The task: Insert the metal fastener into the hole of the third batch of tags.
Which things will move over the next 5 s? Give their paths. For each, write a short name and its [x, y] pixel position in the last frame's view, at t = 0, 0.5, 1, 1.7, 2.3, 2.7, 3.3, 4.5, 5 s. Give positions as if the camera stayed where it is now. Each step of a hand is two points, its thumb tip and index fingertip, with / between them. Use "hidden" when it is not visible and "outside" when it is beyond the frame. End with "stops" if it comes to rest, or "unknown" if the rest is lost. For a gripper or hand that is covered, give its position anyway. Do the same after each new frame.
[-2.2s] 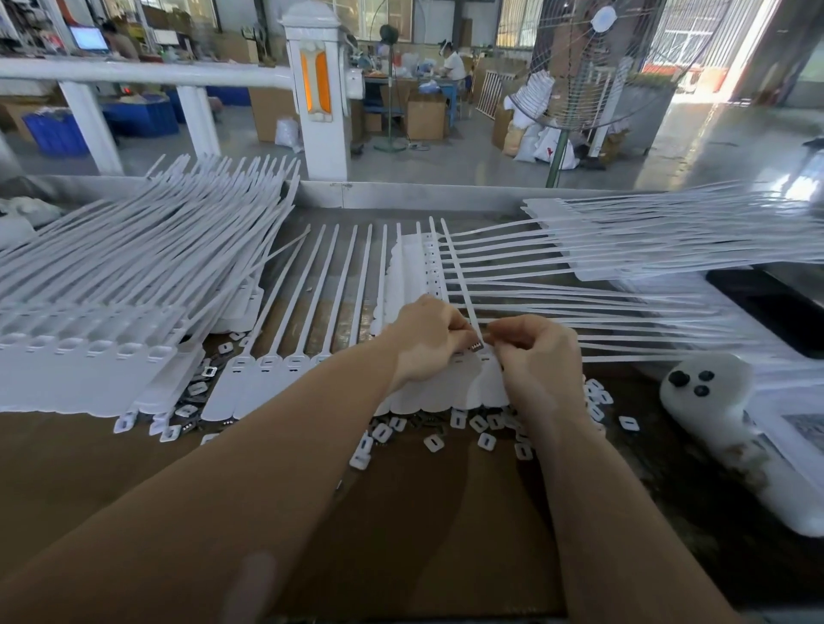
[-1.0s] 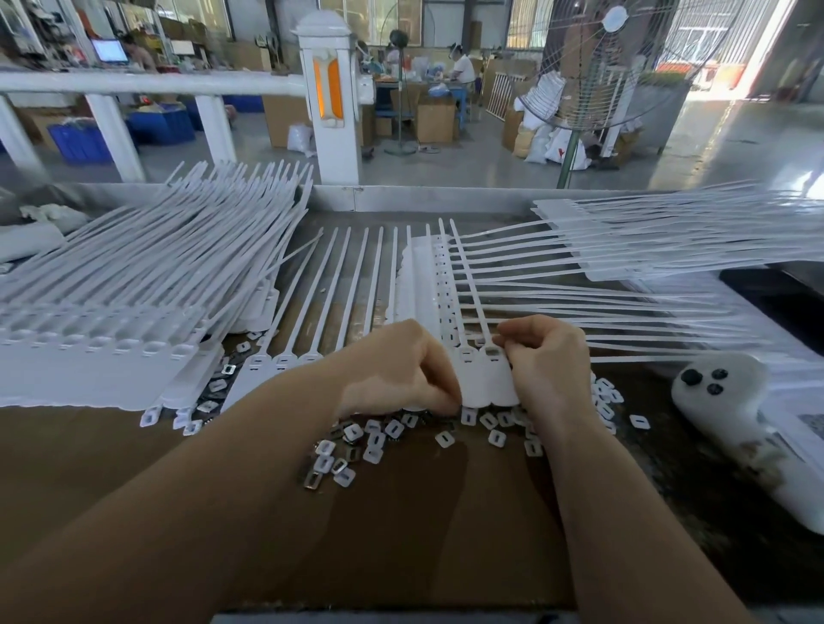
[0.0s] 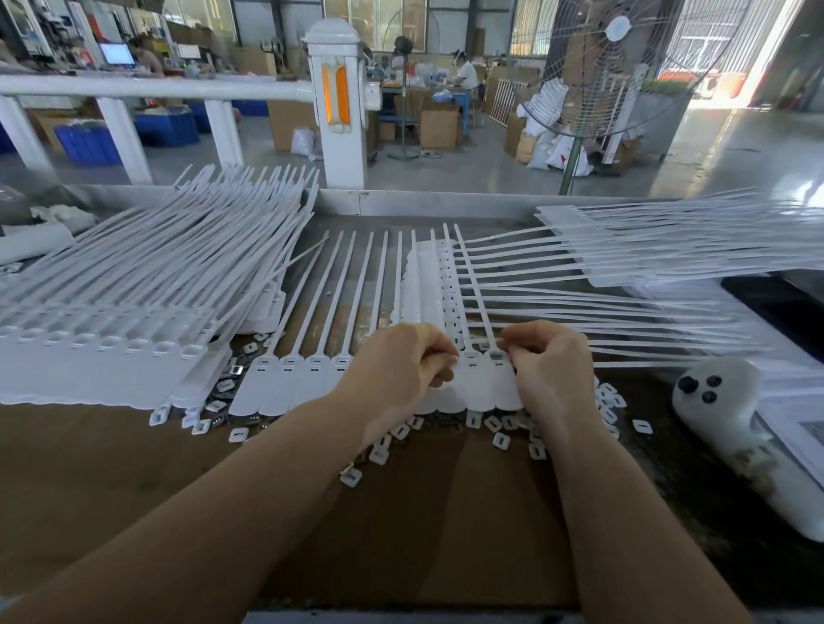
small square fastener: [456, 359] [495, 350] [495, 354] [495, 359] hidden hidden hidden [489, 350] [478, 344]
left hand: [451, 350]/[462, 352] [491, 336]/[496, 338] [502, 338]/[494, 341] [493, 381]/[500, 350] [497, 381]/[502, 351] [499, 376]/[501, 349] [507, 366]/[499, 351] [354, 357]/[347, 352] [376, 368]/[367, 357]
right hand: [511, 337]/[497, 329] [513, 338]/[498, 328] [515, 346]/[498, 329] [522, 343]/[499, 332] [519, 349]/[495, 333] [517, 347]/[494, 335] [516, 345]/[491, 336] [498, 335]/[488, 319] [487, 327]/[486, 311]

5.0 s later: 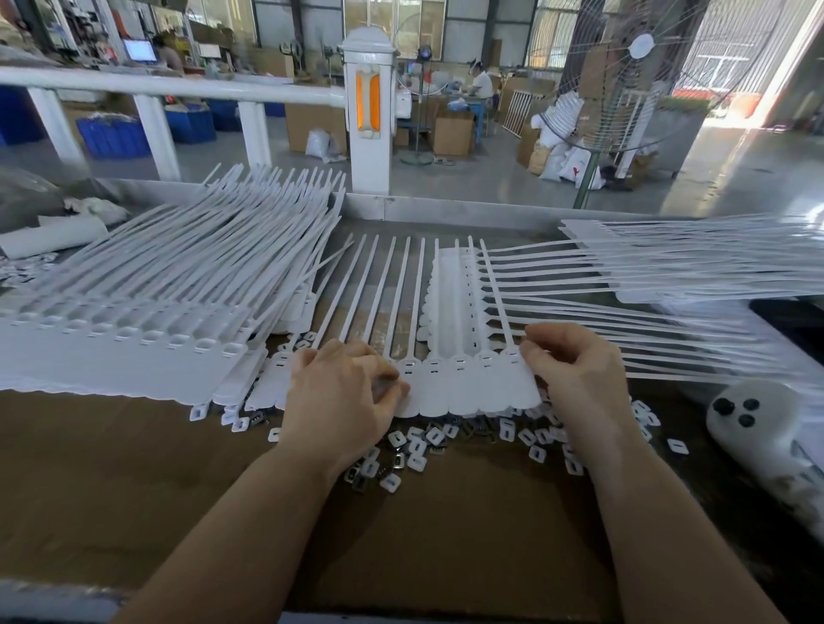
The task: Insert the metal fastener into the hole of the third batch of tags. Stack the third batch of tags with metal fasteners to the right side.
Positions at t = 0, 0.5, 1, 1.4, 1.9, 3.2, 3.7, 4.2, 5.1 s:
sheet of white plastic seal tags: [393, 350] [390, 345] [414, 330] [454, 303] [481, 289] [468, 291] stops
sheet of white plastic seal tags: [142, 323] [142, 323] [142, 323] [142, 323] [142, 323] [142, 323] [142, 323] [138, 326] [383, 330]
left hand: [411, 375]/[401, 363] [415, 353]/[399, 360] [432, 357]/[435, 412] [470, 341]/[461, 341] [444, 325]/[451, 300] [401, 311]/[398, 299] [345, 304]/[359, 289] [258, 331]/[249, 320] [445, 296]/[444, 296]
right hand: [522, 339]/[521, 324] [503, 351]/[509, 313] [525, 330]/[531, 302] [538, 328]/[541, 300] [535, 331]/[539, 301] [506, 339]/[495, 311] [504, 340]/[491, 322] [508, 341]/[495, 333] [501, 328]/[476, 325]

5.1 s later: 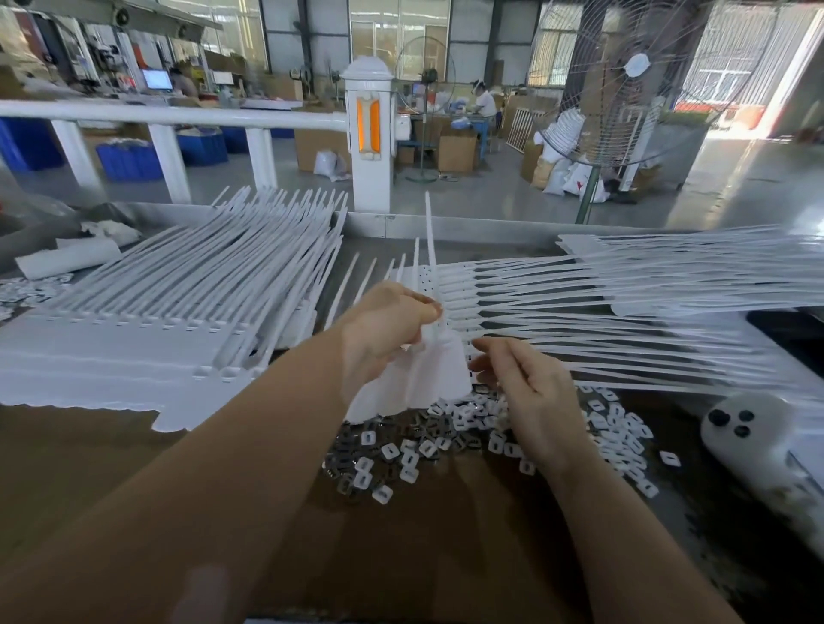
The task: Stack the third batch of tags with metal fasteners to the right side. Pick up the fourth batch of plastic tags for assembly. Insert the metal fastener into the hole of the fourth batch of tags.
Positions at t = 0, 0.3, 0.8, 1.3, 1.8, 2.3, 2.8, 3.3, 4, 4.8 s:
sheet of white plastic seal tags: [380, 345] [393, 355] [413, 345] [415, 356] [410, 356] [408, 357] [408, 359] [407, 360] [407, 361] [414, 362]
small metal fastener: hidden hidden hidden hidden hidden [420, 430] [397, 385] [397, 393] [397, 396] [387, 388]
left hand: [438, 311]/[437, 311] [464, 323]/[465, 314] [392, 345]/[397, 338] [385, 375]/[391, 354] [405, 402]/[405, 401] [424, 424]/[424, 415] [400, 374]/[405, 379] [377, 372]/[381, 365] [401, 397]/[405, 392] [389, 385]/[395, 376]
right hand: [491, 342]/[468, 339] [472, 360]/[472, 331] [525, 347]/[522, 327] [535, 349]/[529, 341] [510, 356]/[506, 348] [462, 377]/[458, 355] [454, 374]/[449, 362] [461, 374]/[452, 366] [460, 376]/[454, 367] [460, 383]/[461, 377]

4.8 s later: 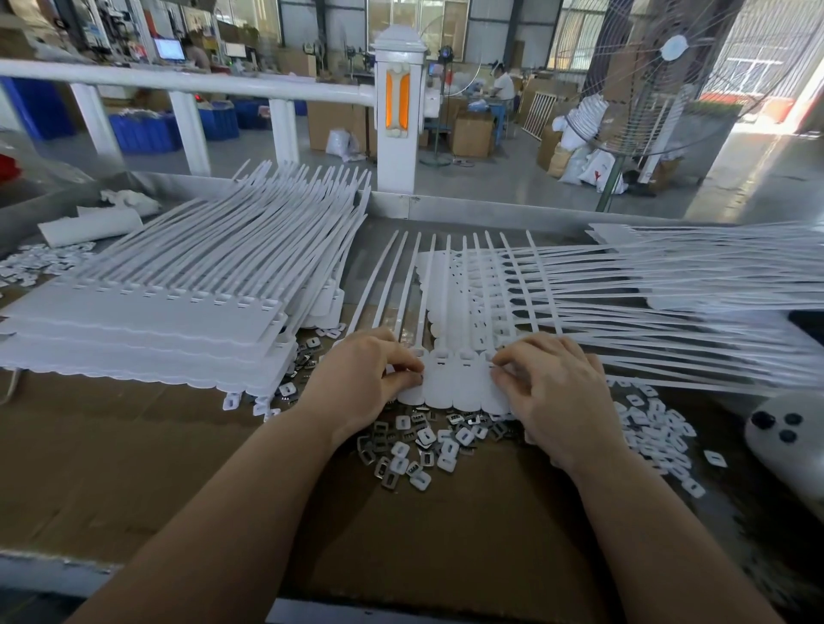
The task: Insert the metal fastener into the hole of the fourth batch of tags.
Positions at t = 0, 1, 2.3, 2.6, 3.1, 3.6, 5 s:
sheet of white plastic seal tags: [451, 347] [453, 349] [466, 349] stops
small metal fastener: [420, 373] [400, 367] [381, 357] [380, 356] [380, 354] [383, 359] [381, 368]
left hand: [422, 370]/[427, 361] [404, 364]/[404, 356] [380, 348]/[380, 343] [376, 346]/[380, 345] [373, 342]/[379, 341] [379, 350]/[384, 345] [385, 366]/[385, 363]
right hand: [496, 371]/[496, 365] [517, 367]/[509, 362] [456, 364]/[447, 359] stops

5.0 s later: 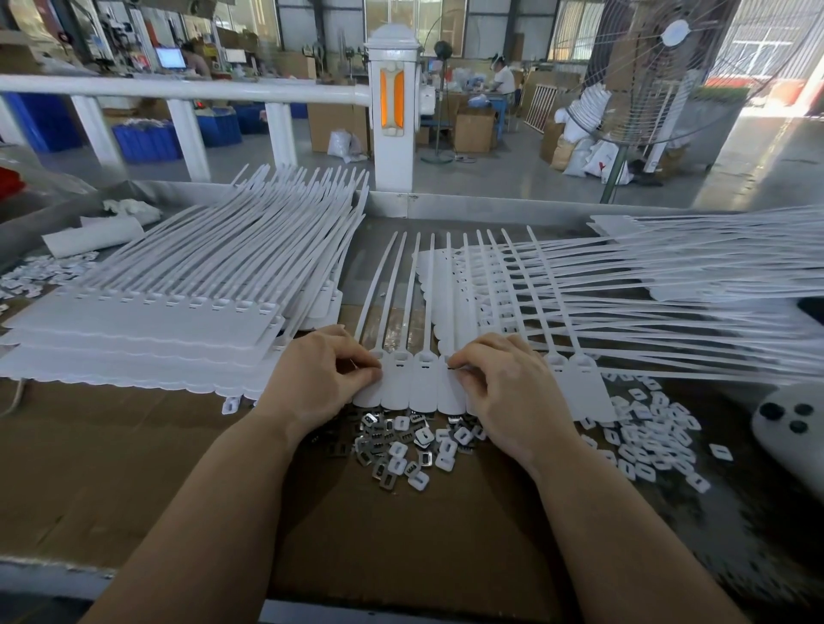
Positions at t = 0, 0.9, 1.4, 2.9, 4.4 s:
small metal fastener: [379, 368] [350, 337] [353, 341] [353, 351] hidden
left hand: [382, 366]/[383, 363] [349, 334]/[352, 332] [350, 334]/[354, 328] [345, 330]/[360, 348] [389, 429]/[394, 425]

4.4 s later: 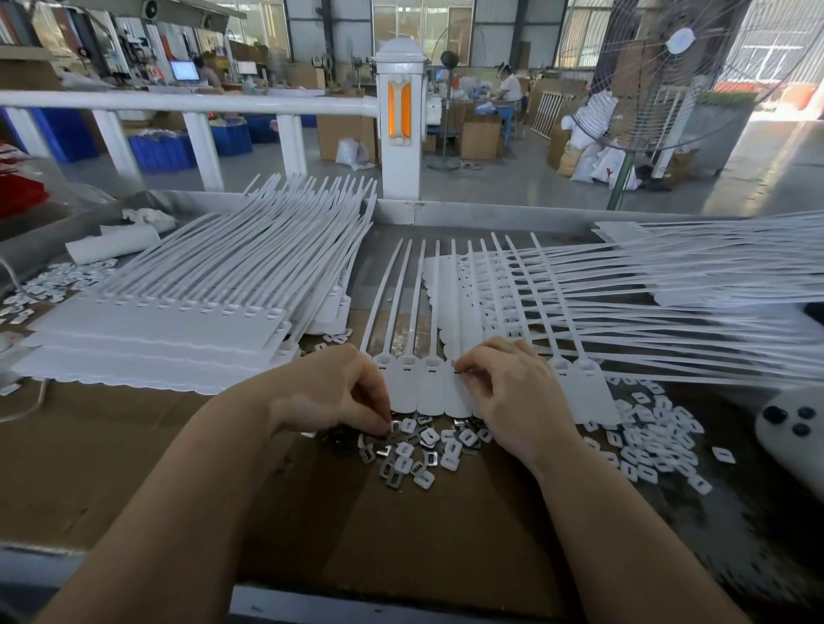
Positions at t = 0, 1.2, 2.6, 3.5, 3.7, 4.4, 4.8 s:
left hand: [395, 429]/[401, 426] [382, 390]/[385, 392] [387, 350]/[391, 346] [367, 357]/[374, 354] [370, 349]/[387, 345] [361, 367]/[373, 366] [375, 363]/[377, 363]

